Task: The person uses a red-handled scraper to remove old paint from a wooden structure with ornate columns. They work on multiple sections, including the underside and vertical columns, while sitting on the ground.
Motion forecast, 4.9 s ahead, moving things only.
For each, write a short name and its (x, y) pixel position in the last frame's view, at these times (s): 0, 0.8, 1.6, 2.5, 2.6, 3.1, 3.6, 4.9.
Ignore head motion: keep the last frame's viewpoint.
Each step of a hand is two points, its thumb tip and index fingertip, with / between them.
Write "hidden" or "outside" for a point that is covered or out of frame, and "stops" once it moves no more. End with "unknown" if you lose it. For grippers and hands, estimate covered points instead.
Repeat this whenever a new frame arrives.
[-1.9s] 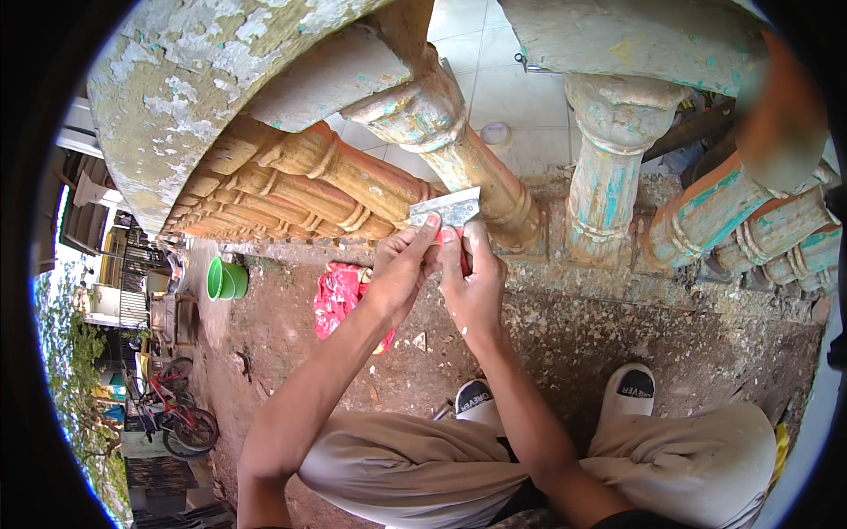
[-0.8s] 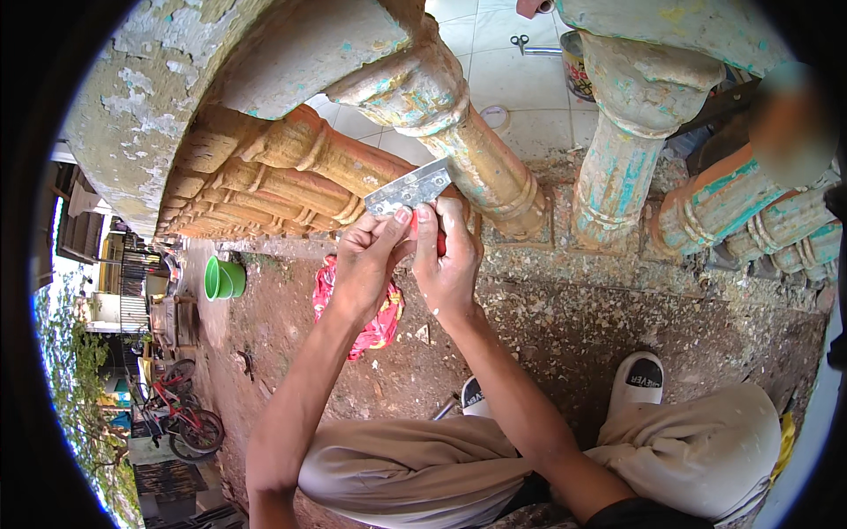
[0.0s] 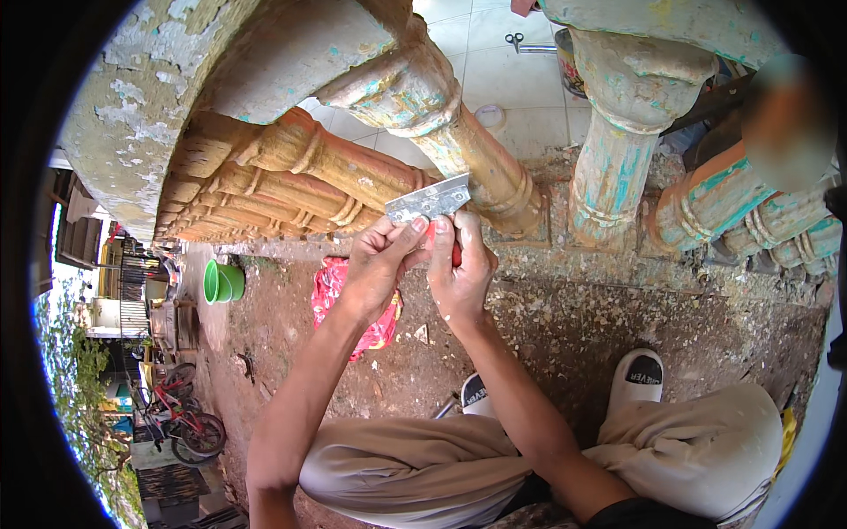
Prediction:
red-handled metal scraper: (431, 209) (414, 173) (435, 195) (437, 195) (431, 196) (427, 181) (444, 178) (461, 163)
left hand: (417, 221)/(428, 219) (393, 185)/(412, 180) (418, 203)/(424, 201) (430, 208)/(425, 224) (422, 204)/(416, 224) (421, 194)/(412, 219) (446, 187)/(432, 211) (476, 168)/(458, 179)
right hand: (441, 219)/(445, 218) (416, 185)/(424, 190) (446, 197)/(445, 209) (451, 184)/(452, 223) (448, 182)/(447, 225) (454, 164)/(441, 214) (468, 150)/(456, 204) (478, 138)/(469, 176)

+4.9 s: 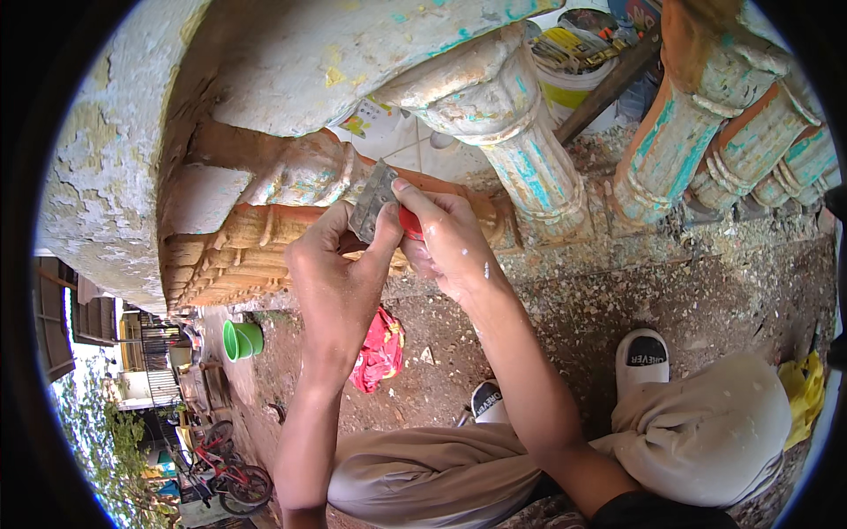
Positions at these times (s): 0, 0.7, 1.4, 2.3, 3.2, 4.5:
red-handled metal scraper: (383, 209) (405, 218) (376, 237) (402, 236) (416, 241) (404, 241)
left hand: (392, 212)/(383, 224) (415, 224)/(410, 243) (377, 243)/(384, 262) (408, 244)/(417, 268) (413, 246)/(421, 284) (406, 251)/(414, 284)
right hand: (396, 180)/(394, 218) (409, 191)/(414, 232) (391, 210)/(391, 252) (416, 213)/(418, 252) (421, 218)/(437, 261) (417, 219)/(429, 260)

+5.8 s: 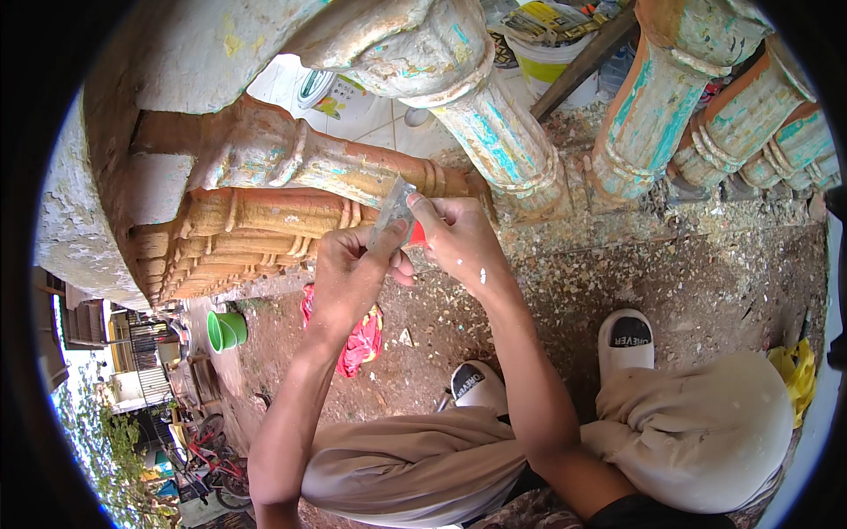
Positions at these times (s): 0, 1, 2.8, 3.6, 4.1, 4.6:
red-handled metal scraper: (398, 218) (373, 217) (359, 235) (389, 234) (399, 182) (424, 192)
left hand: (401, 222)/(405, 261) (370, 224)/(382, 255) (346, 246)/(343, 254) (375, 248)/(373, 258) (397, 254)/(393, 250) (400, 296)/(401, 291)
right hand: (408, 194)/(412, 236) (385, 197)/(389, 230) (370, 228)/(367, 239) (399, 226)/(399, 242) (407, 166)/(410, 184) (430, 186)/(438, 205)

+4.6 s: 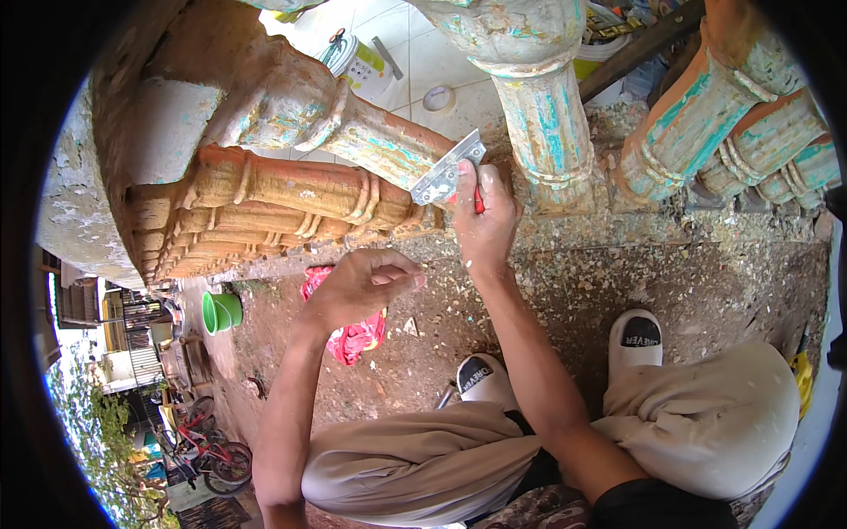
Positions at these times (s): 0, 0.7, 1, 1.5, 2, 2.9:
red-handled metal scraper: (453, 175) (432, 148) (464, 161) (436, 133) (393, 124) (428, 177)
left hand: (420, 283)/(419, 278) (430, 280)/(431, 274) (424, 281)/(424, 276) (422, 292)/(422, 279) (427, 260)/(427, 234) (416, 224)/(428, 208)
right hand: (460, 170)/(466, 190) (423, 153)/(449, 173) (455, 147)/(472, 172) (429, 131)/(447, 153) (392, 134)/(417, 155) (423, 187)/(436, 199)

